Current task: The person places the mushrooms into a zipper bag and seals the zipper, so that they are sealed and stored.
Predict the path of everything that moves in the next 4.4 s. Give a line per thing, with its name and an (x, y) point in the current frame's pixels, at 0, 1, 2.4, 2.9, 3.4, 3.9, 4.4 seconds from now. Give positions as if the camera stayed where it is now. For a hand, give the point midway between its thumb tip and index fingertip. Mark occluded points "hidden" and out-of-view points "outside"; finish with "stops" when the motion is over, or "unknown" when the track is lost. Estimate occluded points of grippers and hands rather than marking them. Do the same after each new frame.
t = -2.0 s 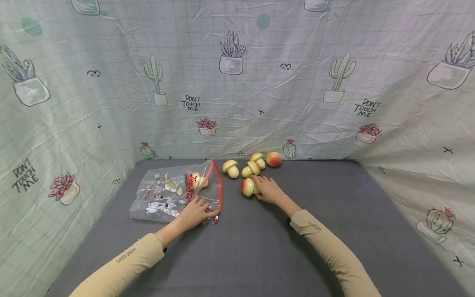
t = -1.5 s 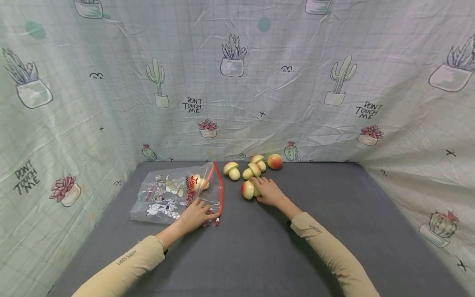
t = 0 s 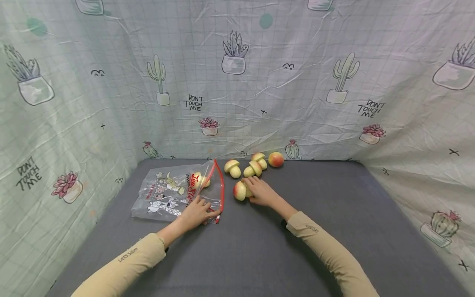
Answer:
yellow toy mushroom with reddish cap: (242, 191) (228, 190) (216, 187) stops
right hand: (244, 189) (230, 188) (218, 186) (216, 186) (216, 187) (220, 190) (222, 195)

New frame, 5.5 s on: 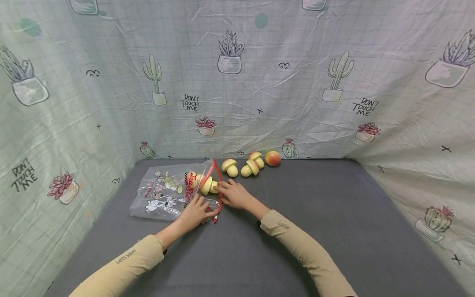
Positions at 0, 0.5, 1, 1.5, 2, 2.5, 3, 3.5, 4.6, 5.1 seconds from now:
yellow toy mushroom with reddish cap: (209, 186) (206, 184) (204, 184) (203, 183) (201, 182) (198, 183) stops
right hand: (215, 194) (212, 194) (210, 194) (208, 194) (207, 193) (205, 192) (202, 190) (205, 191) (222, 185) (234, 180)

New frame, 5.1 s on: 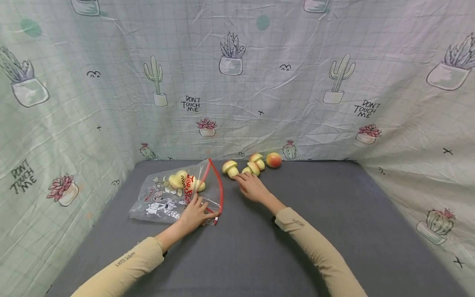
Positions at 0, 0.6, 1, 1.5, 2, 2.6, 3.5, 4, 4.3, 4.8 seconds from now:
yellow toy mushroom with reddish cap: (273, 160) (273, 160) (273, 160) (273, 159) (273, 159) (273, 160) (273, 167) (272, 172) (272, 173) (270, 176)
right hand: (235, 182) (247, 173) (258, 168) (269, 161) (271, 157) (272, 161) (272, 169) (270, 171) (271, 174) (271, 177)

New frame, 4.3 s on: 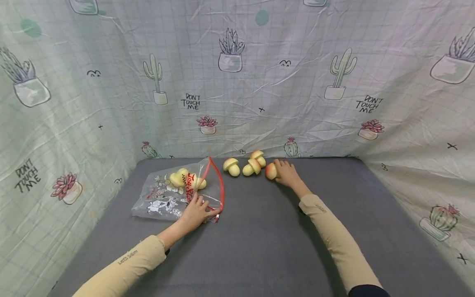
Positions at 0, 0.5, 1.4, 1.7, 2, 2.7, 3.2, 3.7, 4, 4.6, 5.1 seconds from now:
yellow toy mushroom with reddish cap: (272, 171) (271, 174) (264, 179) (261, 179) (257, 181) (247, 184) (237, 186) (228, 188) (222, 187) (215, 185) (212, 187)
right hand: (272, 171) (272, 174) (264, 179) (262, 180) (258, 181) (247, 183) (237, 185) (227, 186) (222, 185) (215, 183) (213, 185)

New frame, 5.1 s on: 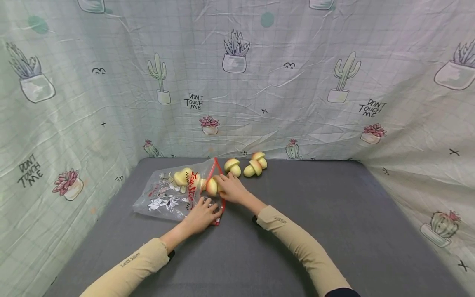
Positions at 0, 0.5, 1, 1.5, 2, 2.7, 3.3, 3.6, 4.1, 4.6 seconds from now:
yellow toy mushroom with reddish cap: (214, 187) (213, 188) (213, 189) (214, 188) (215, 189) (214, 189) (211, 188) (210, 188) (205, 186) (203, 186)
right hand: (214, 185) (213, 187) (214, 187) (223, 194) (225, 196) (224, 197) (220, 197) (218, 196) (214, 196) (212, 196)

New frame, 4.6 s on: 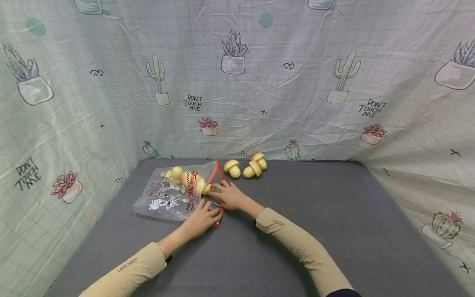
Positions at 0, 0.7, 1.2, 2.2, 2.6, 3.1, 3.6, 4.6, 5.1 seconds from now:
right hand: (211, 197) (208, 197) (206, 197) (213, 194) (217, 192) (229, 185) (241, 178) (251, 167) (249, 166)

